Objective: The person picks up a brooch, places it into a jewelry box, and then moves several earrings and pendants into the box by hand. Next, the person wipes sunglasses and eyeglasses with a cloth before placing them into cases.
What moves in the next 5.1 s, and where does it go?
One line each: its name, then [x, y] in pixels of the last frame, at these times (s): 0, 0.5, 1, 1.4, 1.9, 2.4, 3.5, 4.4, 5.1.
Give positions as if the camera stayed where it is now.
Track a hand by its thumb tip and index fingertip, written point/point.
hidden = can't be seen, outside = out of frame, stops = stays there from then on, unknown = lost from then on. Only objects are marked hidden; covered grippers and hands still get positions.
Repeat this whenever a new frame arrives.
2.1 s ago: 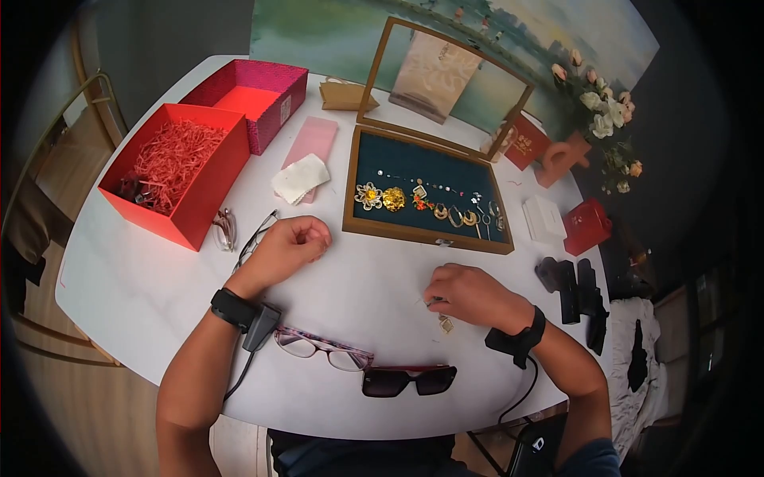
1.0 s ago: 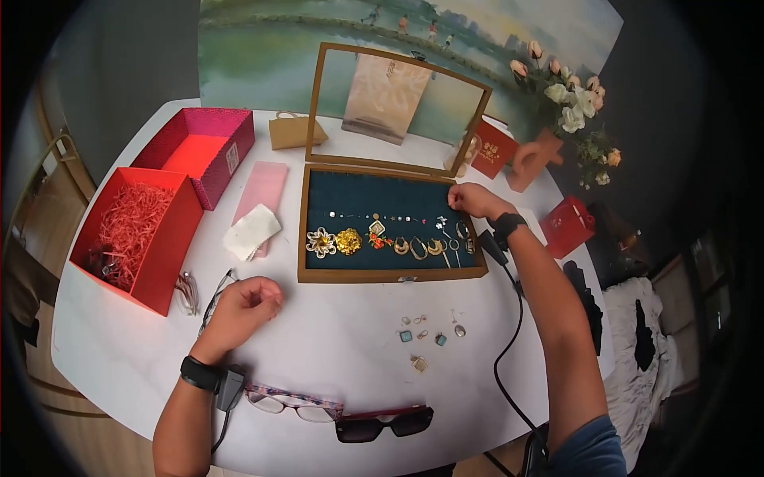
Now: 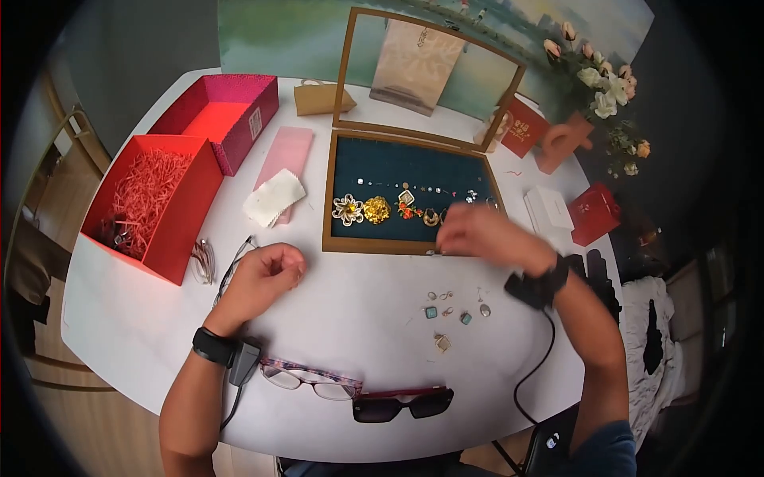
right hand: [450, 244]/[448, 242] [428, 318]/[432, 314] [492, 189]/[495, 183] [482, 179]/[481, 172] [483, 171]/[480, 172] [483, 174]/[482, 171] [440, 273]/[442, 272] [475, 171]/[467, 164] [482, 173]/[468, 160]

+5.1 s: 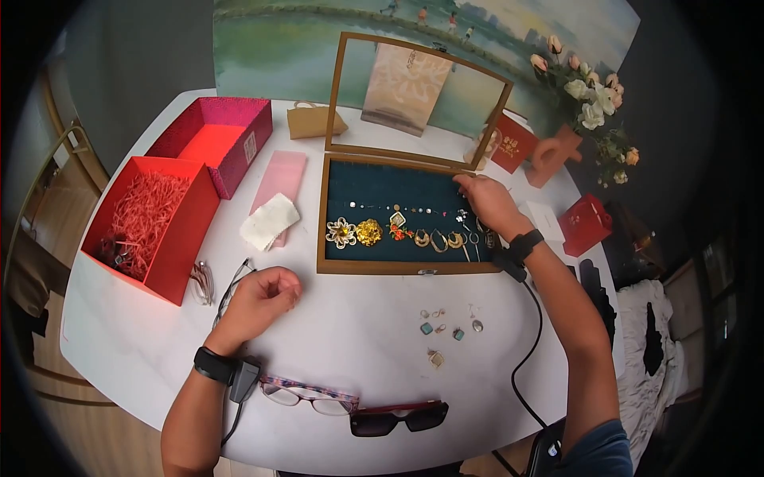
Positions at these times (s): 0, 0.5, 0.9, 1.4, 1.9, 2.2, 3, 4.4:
small round silver pendant: [424, 314] [424, 314] [424, 314] [417, 308] [457, 194] [448, 190] [444, 197] [459, 194]
right hand: [471, 192]/[457, 179] [475, 197]/[460, 184] [441, 306]/[425, 287] [431, 312]/[426, 308] [460, 193]/[456, 192] [449, 191]/[448, 190] [436, 283]/[429, 272] [466, 207]/[462, 197]

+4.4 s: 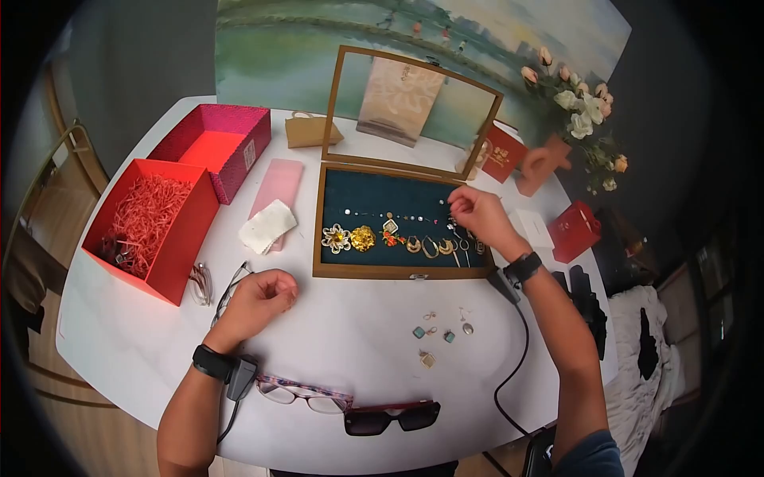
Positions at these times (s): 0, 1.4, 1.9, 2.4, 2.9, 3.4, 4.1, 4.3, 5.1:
small round silver pendant: [449, 202] [440, 206] [434, 195] [426, 194] [424, 202] stops
right hand: [456, 214]/[452, 204] [446, 217]/[444, 203] [436, 201]/[436, 195] [426, 200]/[427, 194] [428, 205]/[429, 199] [430, 199]/[430, 202] [430, 197]/[437, 199] [430, 197]/[434, 199] [427, 198]/[430, 196]

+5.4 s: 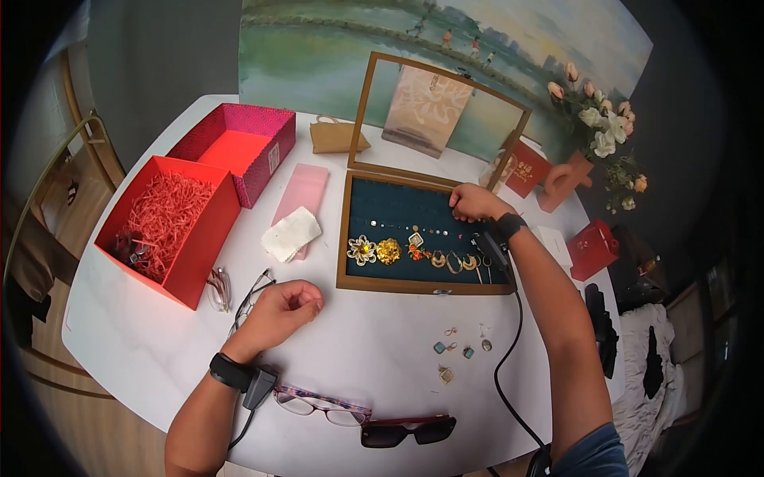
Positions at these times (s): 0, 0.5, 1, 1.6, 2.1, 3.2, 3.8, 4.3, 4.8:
blue square pendant: [439, 348] [439, 348] [439, 348] [445, 313] [445, 312] [488, 217] [490, 220] stops
small pale gold pendant: [450, 332] [450, 332] [450, 332] [450, 332] [450, 332] [450, 332] [450, 332] [449, 335] [469, 240]
right hand: [454, 210]/[455, 210] [463, 207]/[462, 199] [451, 353]/[442, 337] [451, 325]/[441, 315] [447, 320]/[438, 311] [495, 219]/[491, 211] [483, 251]/[480, 239] [457, 341]/[455, 336] [476, 247]/[472, 244]

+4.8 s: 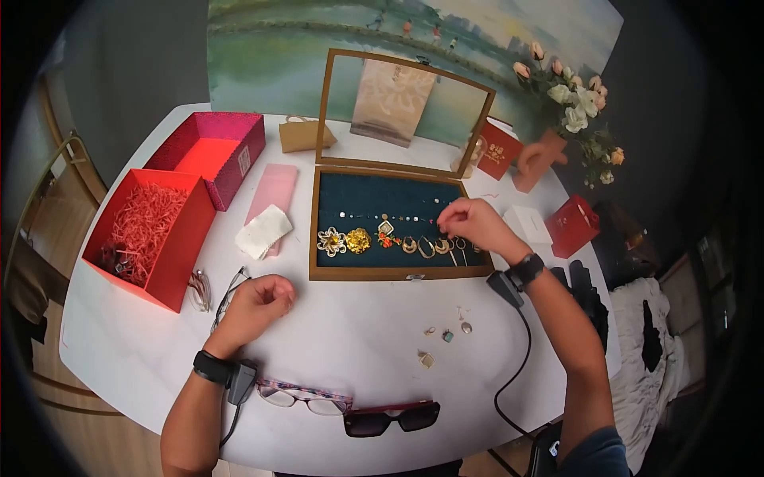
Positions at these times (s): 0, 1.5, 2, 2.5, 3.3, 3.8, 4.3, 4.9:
small pale gold pendant: [438, 223] [418, 199] stops
small pink pendant: [430, 330] [430, 330] [430, 330] [430, 330] [406, 333] [407, 331] [428, 219] [408, 193]
right hand: [445, 229]/[441, 227] [423, 189]/[419, 187] [426, 200]/[422, 192] [434, 320]/[423, 312] [412, 340]/[409, 330] [416, 331]/[408, 326] [429, 217]/[427, 211] [412, 193]/[409, 188]

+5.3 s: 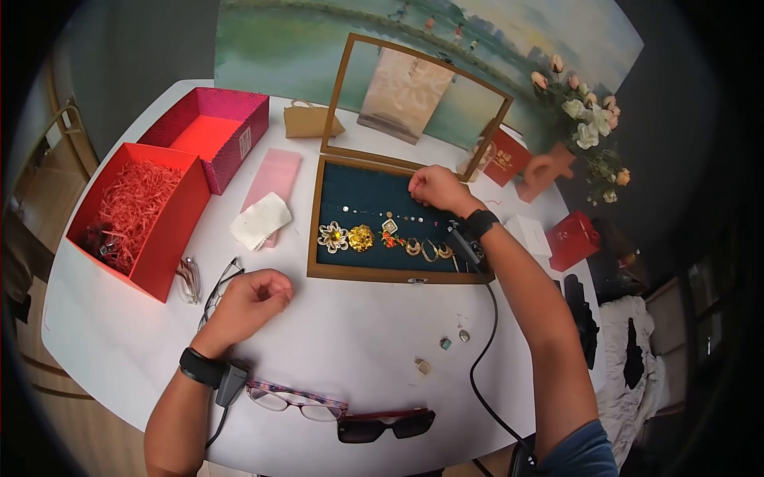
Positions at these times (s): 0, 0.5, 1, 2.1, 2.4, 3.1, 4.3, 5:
gold square pendant: [423, 366] [423, 366] [423, 366] [418, 347] [434, 256] [438, 210] stops
right hand: [415, 192]/[413, 192] [411, 193]/[409, 196] [415, 190]/[409, 191] [427, 344]/[425, 341] [441, 250]/[439, 250] [437, 202]/[440, 203] [437, 201]/[439, 202] [445, 215]/[438, 210]

